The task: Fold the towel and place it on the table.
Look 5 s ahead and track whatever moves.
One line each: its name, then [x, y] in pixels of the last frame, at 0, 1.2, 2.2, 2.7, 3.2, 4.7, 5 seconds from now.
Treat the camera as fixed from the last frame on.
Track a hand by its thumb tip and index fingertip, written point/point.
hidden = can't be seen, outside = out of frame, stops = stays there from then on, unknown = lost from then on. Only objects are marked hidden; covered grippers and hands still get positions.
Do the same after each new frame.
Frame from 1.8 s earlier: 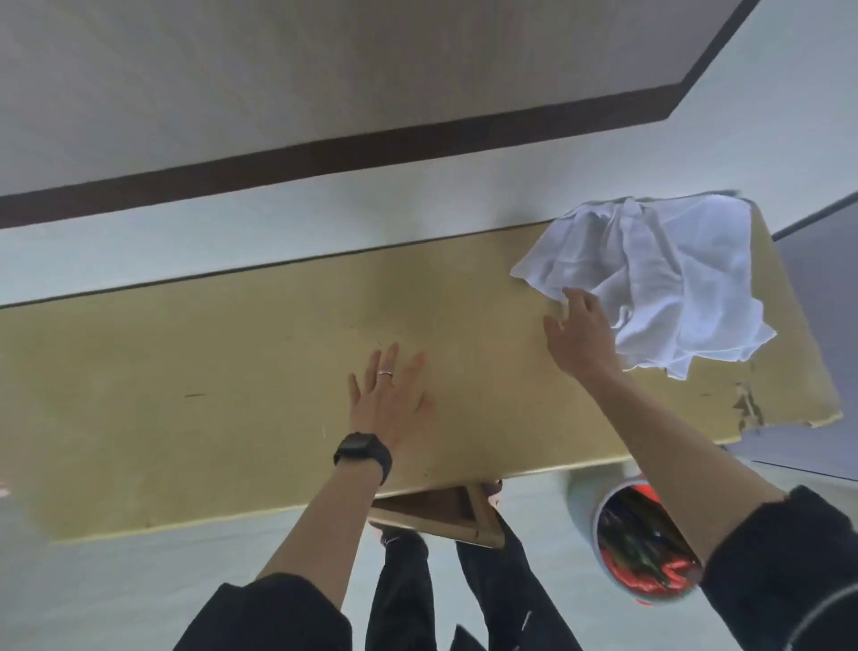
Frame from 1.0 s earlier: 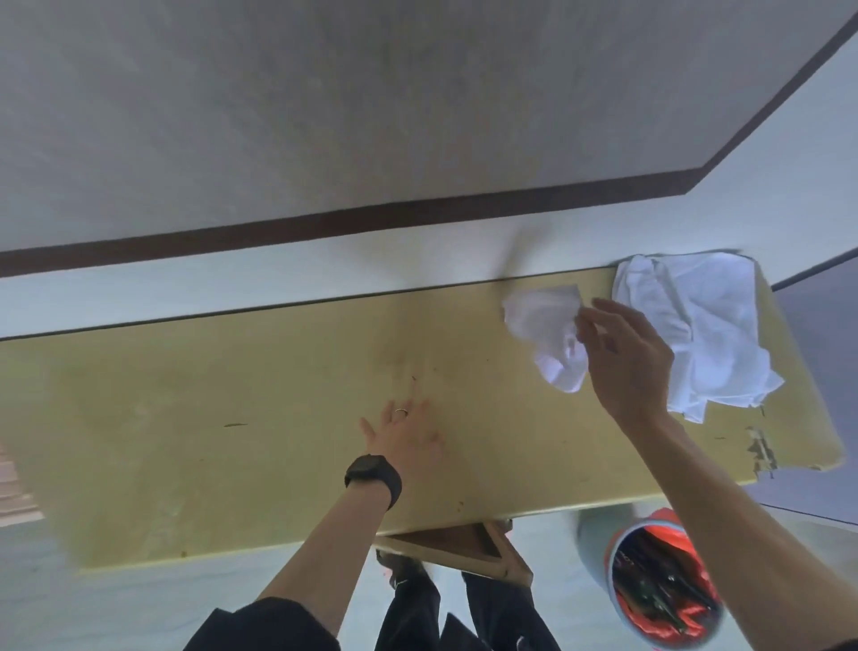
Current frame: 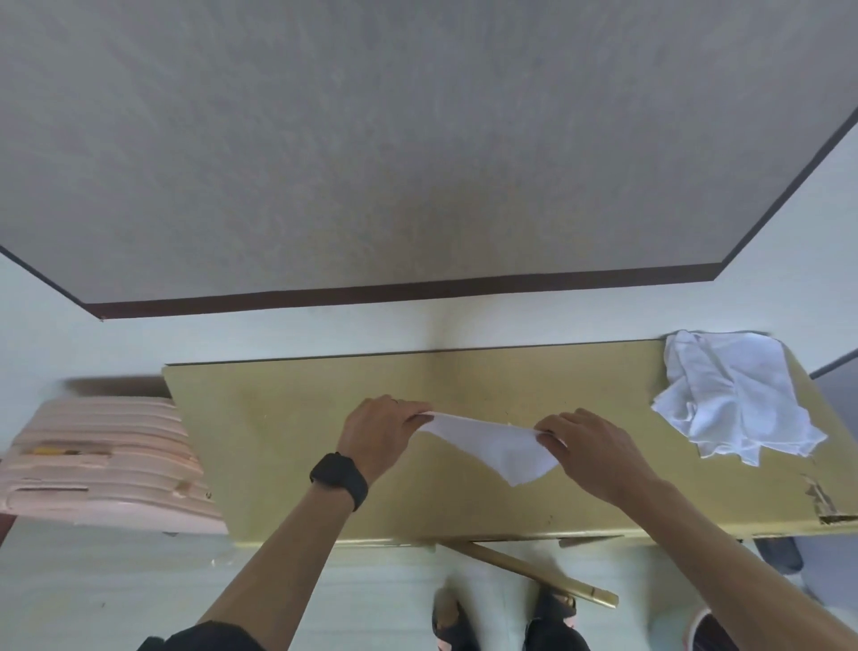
white towel: [496, 446] [471, 457] [475, 483] [474, 484] [458, 462] stops
left hand: [427, 407]/[432, 399] [416, 510]/[416, 514] [416, 451]/[417, 450] [417, 455]/[415, 457] [420, 498]/[420, 511] [438, 478]/[440, 472] [434, 436]/[433, 439]
right hand: [545, 430]/[536, 430] [546, 504]/[540, 502] [529, 448]/[522, 443] [528, 445]/[534, 447] [452, 428]/[447, 406] [493, 477]/[488, 471] [486, 429]/[483, 429]

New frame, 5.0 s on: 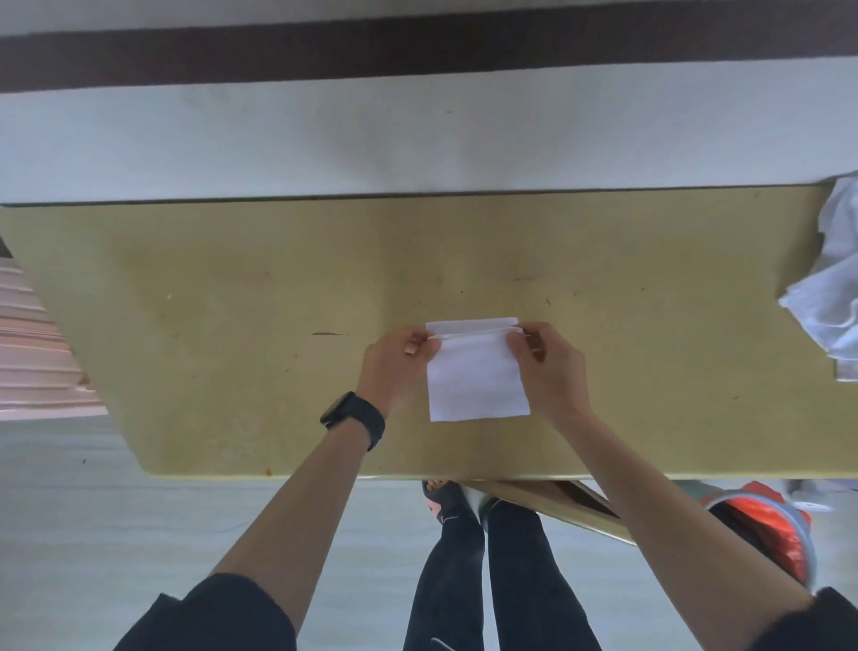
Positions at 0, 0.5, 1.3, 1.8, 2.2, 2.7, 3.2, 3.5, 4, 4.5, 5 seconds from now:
white towel: [476, 372] [475, 358] [474, 359] [480, 363] [481, 389] [481, 413] [488, 405] [455, 404] hidden hidden hidden
left hand: [435, 339]/[433, 340] [434, 317]/[437, 318] [433, 317]/[431, 319] [456, 364]/[449, 329] [467, 403]/[457, 355] [447, 394]/[420, 392] [453, 396]/[446, 388] [323, 400]/[344, 392] unknown
right hand: [519, 333]/[513, 329] [518, 317]/[515, 318] [517, 309]/[518, 311] [511, 341]/[511, 317] [495, 398]/[507, 354] [506, 396]/[533, 389] [529, 390]/[528, 394] [564, 321]/[555, 334] unknown

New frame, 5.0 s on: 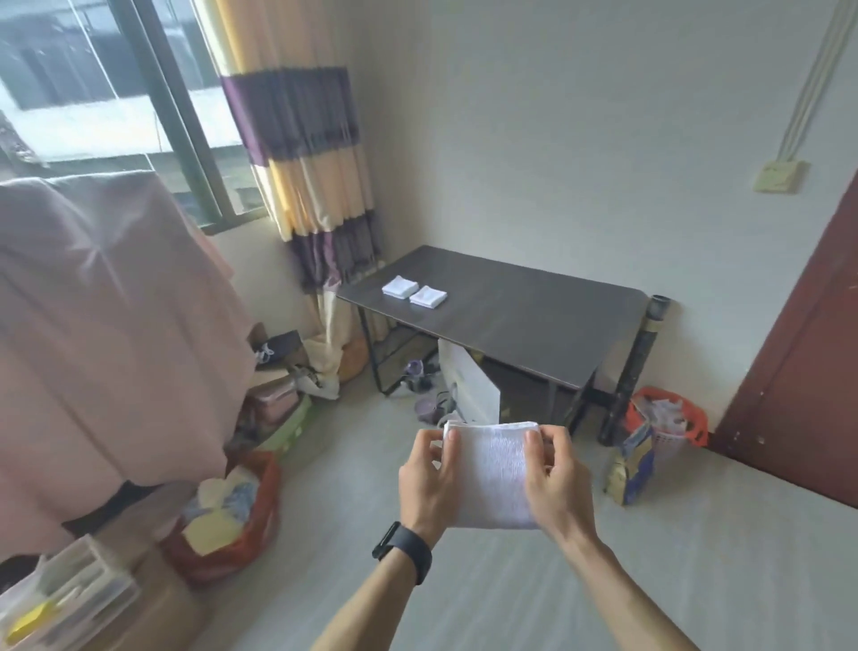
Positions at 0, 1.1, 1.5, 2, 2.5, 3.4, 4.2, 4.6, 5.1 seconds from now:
white towel: [491, 475] [386, 270] [401, 273] [420, 278] [424, 289] [428, 288] [428, 288] [428, 288] hidden
left hand: [453, 429]/[456, 447] [375, 263]/[376, 271] [393, 267]/[393, 274] [417, 271]/[415, 278] [422, 282]/[420, 287] [426, 292]/[432, 287] [432, 277]/[442, 275] [462, 276]/[474, 278] [446, 292]/[457, 292]
right hand: [532, 434]/[529, 444] [405, 262]/[405, 268] [418, 269]/[417, 274] [437, 277]/[436, 282] [441, 290]/[440, 294] [434, 293]/[445, 292] [445, 279]/[451, 279] [447, 280]/[456, 280] [381, 317]/[388, 317]

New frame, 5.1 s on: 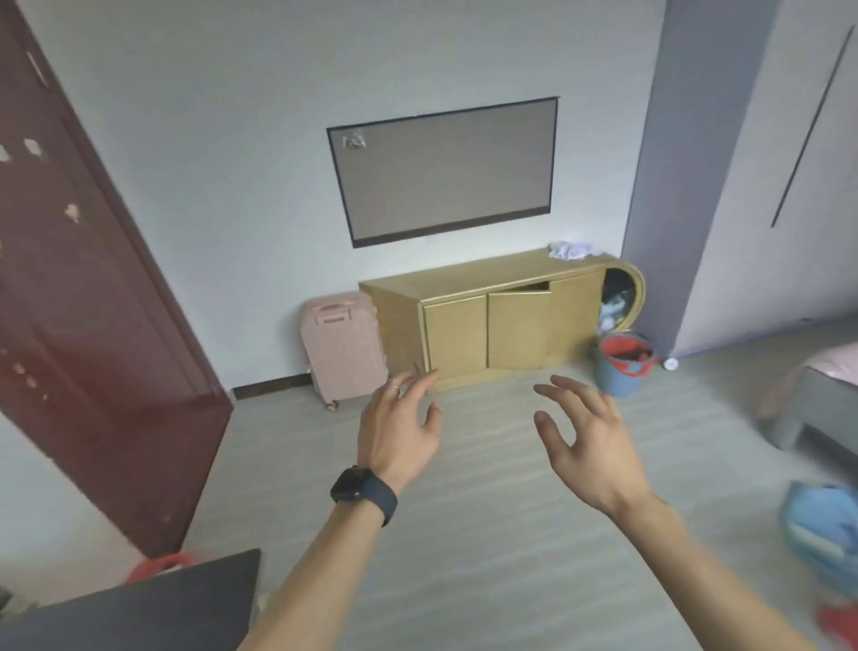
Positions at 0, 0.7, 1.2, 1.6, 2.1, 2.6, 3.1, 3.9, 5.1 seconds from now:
white towel: hidden hidden hidden hidden hidden hidden [581, 245] [562, 211] [503, 232]
left hand: [432, 404]/[436, 373] [524, 238]/[525, 219] [545, 207]/[546, 194] [548, 210]/[549, 201] [549, 230]/[549, 225] [552, 243]/[551, 242] [552, 262]/[549, 260] [555, 215]/[549, 211] [484, 220]/[483, 224]
right hand: [541, 418]/[537, 392] [608, 231]/[604, 226] [598, 209]/[597, 200] [593, 206]/[593, 201] [587, 222]/[588, 220] [590, 240]/[591, 240] [591, 248]/[589, 251] [562, 205]/[563, 207] [521, 213]/[520, 215]

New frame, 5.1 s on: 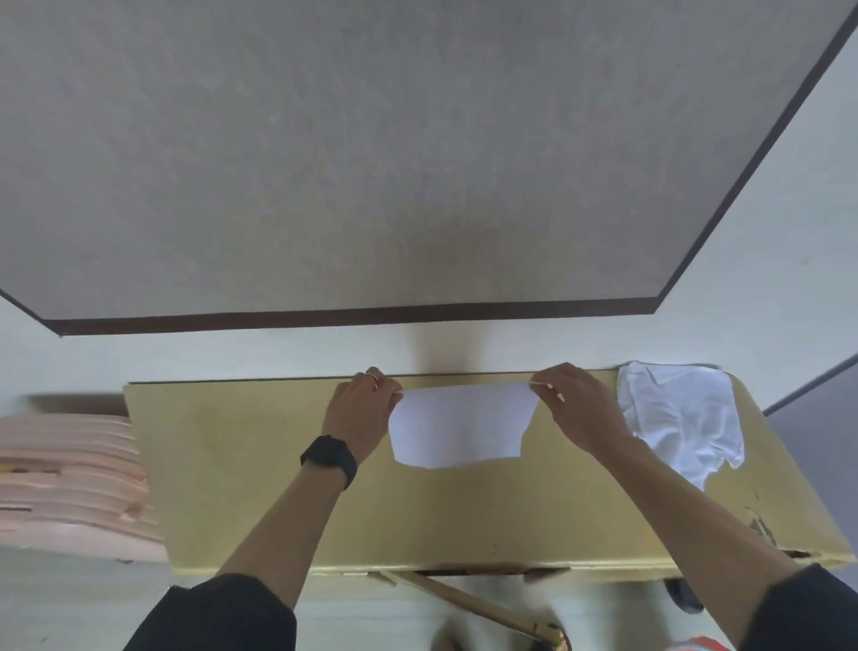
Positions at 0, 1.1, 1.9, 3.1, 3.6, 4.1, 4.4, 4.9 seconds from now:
white towel: [460, 424] [473, 517] [471, 502] [453, 488] [459, 472] [462, 493] [462, 497] [463, 481]
left hand: [392, 391]/[394, 389] [417, 551]/[418, 549] [412, 469]/[415, 470] [417, 525]/[419, 528] [444, 543]/[445, 511] [447, 581]/[449, 550] [424, 555]/[445, 552] [441, 505]/[441, 503]
right hand: [536, 386]/[534, 385] [548, 555]/[543, 552] [526, 470]/[522, 466] [449, 452]/[449, 428] [483, 541]/[484, 515] [497, 571]/[492, 546] [507, 560]/[493, 552] [495, 511]/[489, 506]

